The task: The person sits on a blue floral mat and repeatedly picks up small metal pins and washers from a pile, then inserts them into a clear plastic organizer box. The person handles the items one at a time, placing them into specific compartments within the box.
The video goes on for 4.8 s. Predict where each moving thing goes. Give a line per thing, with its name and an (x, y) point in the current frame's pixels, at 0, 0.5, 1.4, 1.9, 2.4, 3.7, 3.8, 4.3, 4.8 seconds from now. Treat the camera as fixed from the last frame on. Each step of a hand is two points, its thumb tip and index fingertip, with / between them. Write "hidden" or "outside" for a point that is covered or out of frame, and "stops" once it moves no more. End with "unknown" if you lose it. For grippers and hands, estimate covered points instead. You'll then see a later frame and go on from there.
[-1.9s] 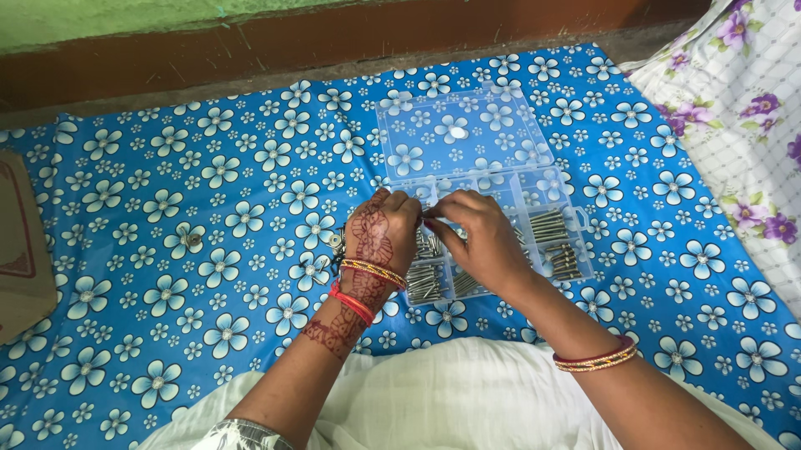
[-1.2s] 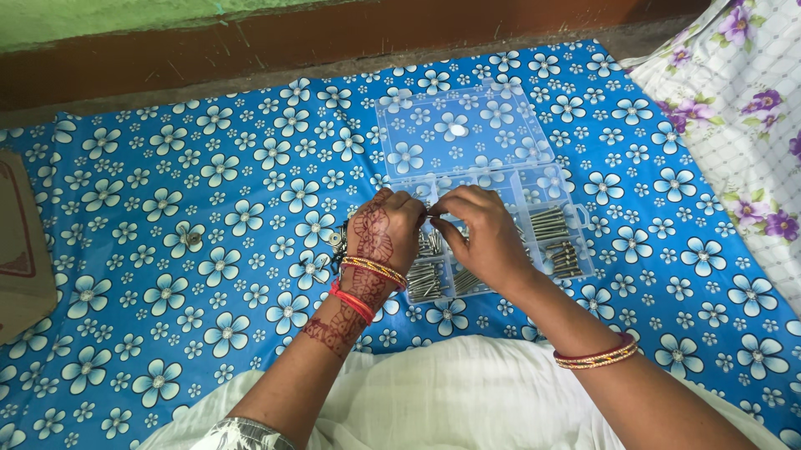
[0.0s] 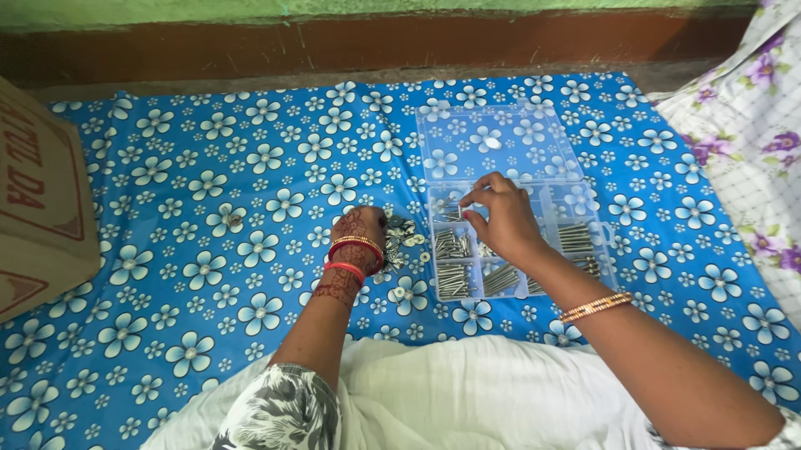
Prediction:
left hand: (378, 232)/(380, 227) (374, 243)/(378, 237) (460, 208)/(460, 204) (454, 201)/(452, 198) (461, 206)/(450, 202) (454, 204)/(449, 203) (456, 206)/(450, 203) (453, 207)/(449, 206) (416, 209)/(416, 206)
right hand: (469, 218)/(463, 208) (474, 236)/(469, 220) (472, 209)/(469, 203) (468, 208)/(467, 201) (472, 207)/(469, 199) (472, 210)/(469, 202) (472, 209)/(473, 201) (471, 213)/(472, 205) (477, 217)/(476, 209)

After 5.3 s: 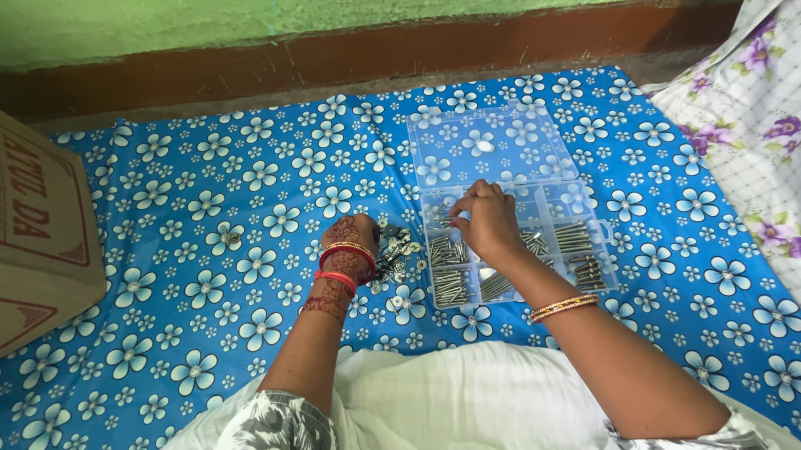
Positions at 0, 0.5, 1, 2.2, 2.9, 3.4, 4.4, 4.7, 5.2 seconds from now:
small metal pin with washer: hidden hidden (442, 205) (446, 206) (445, 206) (447, 206) (453, 208) (462, 215) hidden
left hand: (370, 244)/(372, 240) (366, 261)/(366, 250) (437, 214)/(434, 206) (436, 209)/(437, 208) (432, 207)/(435, 207) (437, 206)/(435, 205) (426, 205)/(421, 203) (354, 248)/(339, 234) (364, 261)/(348, 240)
right hand: (458, 225)/(454, 218) (458, 241)/(456, 230) (456, 216)/(453, 192) (455, 210)/(457, 206) (454, 212)/(453, 205) (453, 211)/(456, 202) (461, 213)/(465, 207) (466, 219)/(467, 213) (411, 255)/(389, 242)

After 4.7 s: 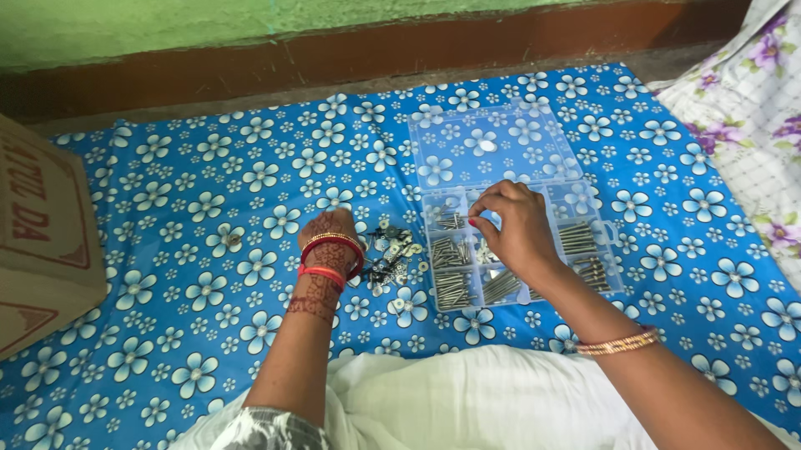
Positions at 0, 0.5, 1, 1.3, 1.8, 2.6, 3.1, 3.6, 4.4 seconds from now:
small metal pin with washer: hidden hidden hidden hidden hidden (428, 204) (458, 205) (452, 198) (447, 201)
left hand: (358, 251)/(343, 236) (369, 264)/(354, 242) (370, 256)/(360, 248) (361, 241)/(357, 232) (360, 243)/(359, 230) (421, 202)/(408, 163) (449, 214)/(454, 195) (441, 202)/(444, 200) (437, 203)/(438, 202)
right hand: (473, 222)/(474, 216) (416, 259)/(394, 245) (400, 252)/(387, 242) (400, 245)/(372, 234) (389, 243)/(377, 242) (435, 211)/(424, 188) (472, 211)/(460, 202) (464, 200)/(459, 193) (453, 208)/(452, 198)

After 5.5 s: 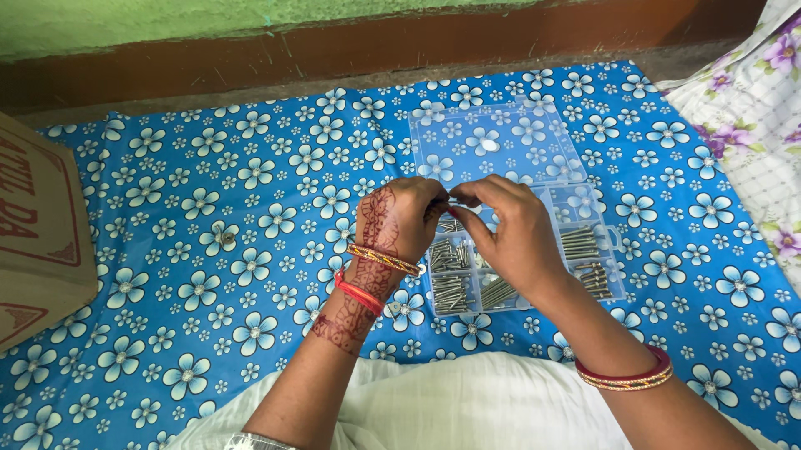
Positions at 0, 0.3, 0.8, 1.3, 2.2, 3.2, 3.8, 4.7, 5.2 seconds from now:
small metal pin with washer: (449, 202) (451, 202) (466, 217) (463, 221) hidden hidden hidden hidden hidden
left hand: (442, 202)/(441, 199) (449, 205)/(442, 202) (417, 211)/(416, 208) (370, 253)/(361, 243) (426, 221)/(427, 204) (446, 214)/(452, 211) (445, 217)/(448, 216) (453, 212)/(449, 211) (442, 215)/(447, 215)
right hand: (456, 213)/(457, 196) (458, 210)/(458, 200) (470, 221)/(470, 214) (470, 224)/(469, 221) (477, 231)/(472, 216) (468, 216)/(465, 207) (467, 216)/(465, 204) (471, 214)/(467, 207) (466, 219)/(466, 211)

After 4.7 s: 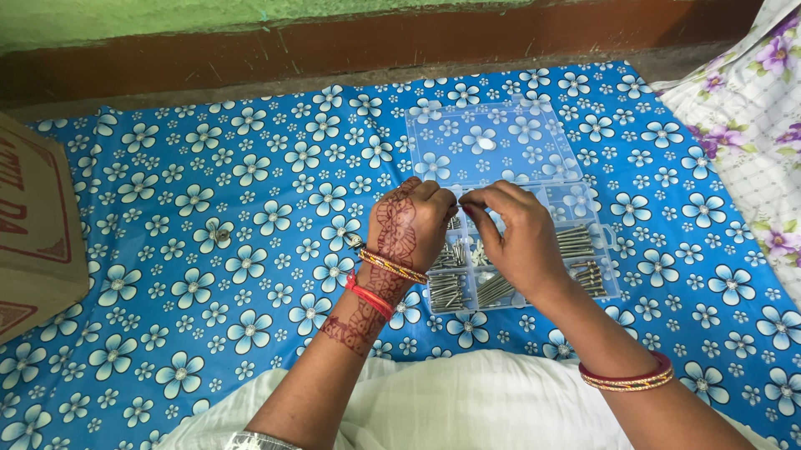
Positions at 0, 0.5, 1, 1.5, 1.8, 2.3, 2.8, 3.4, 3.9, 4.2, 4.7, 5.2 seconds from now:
small metal pin with washer: (458, 205) (456, 209) (457, 206) (466, 210) (471, 222) (453, 215) hidden hidden hidden hidden hidden hidden
left hand: (451, 208)/(447, 207) (440, 211)/(444, 211) (447, 210)/(446, 208) (408, 204)/(419, 198) (366, 218)/(371, 215) (362, 240)/(364, 236) (371, 259)/(375, 235) (372, 241)/(363, 232) (444, 207)/(446, 200) (458, 208)/(456, 199) (457, 212)/(456, 207) (454, 211)/(452, 205)
right hand: (470, 209)/(466, 202) (464, 215)/(464, 206) (466, 212)/(462, 202) (474, 216)/(473, 209) (477, 225)/(478, 219) (459, 222)/(458, 211) (469, 244)/(469, 233) (473, 236)/(474, 228) (463, 228)/(462, 210) (472, 214)/(470, 204) stops

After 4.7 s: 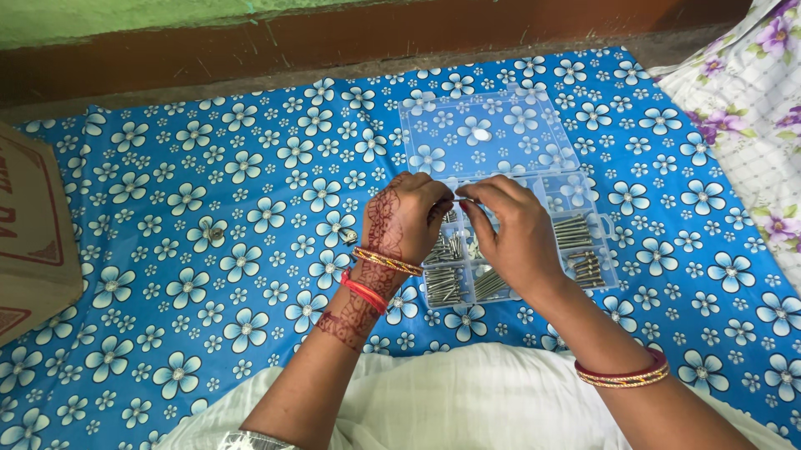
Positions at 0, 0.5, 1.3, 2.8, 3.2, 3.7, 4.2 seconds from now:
left hand: (448, 205)/(447, 200) (445, 204)/(442, 198) (443, 202)/(440, 198) (423, 213)/(428, 200) (374, 252)/(363, 239) (368, 252)/(365, 244) (376, 237)/(373, 231)
right hand: (466, 205)/(462, 195) (461, 206)/(457, 199) (460, 209)/(458, 200) (477, 193)/(477, 180) (474, 197)/(473, 187) (467, 208)/(462, 199) (458, 218)/(457, 209)

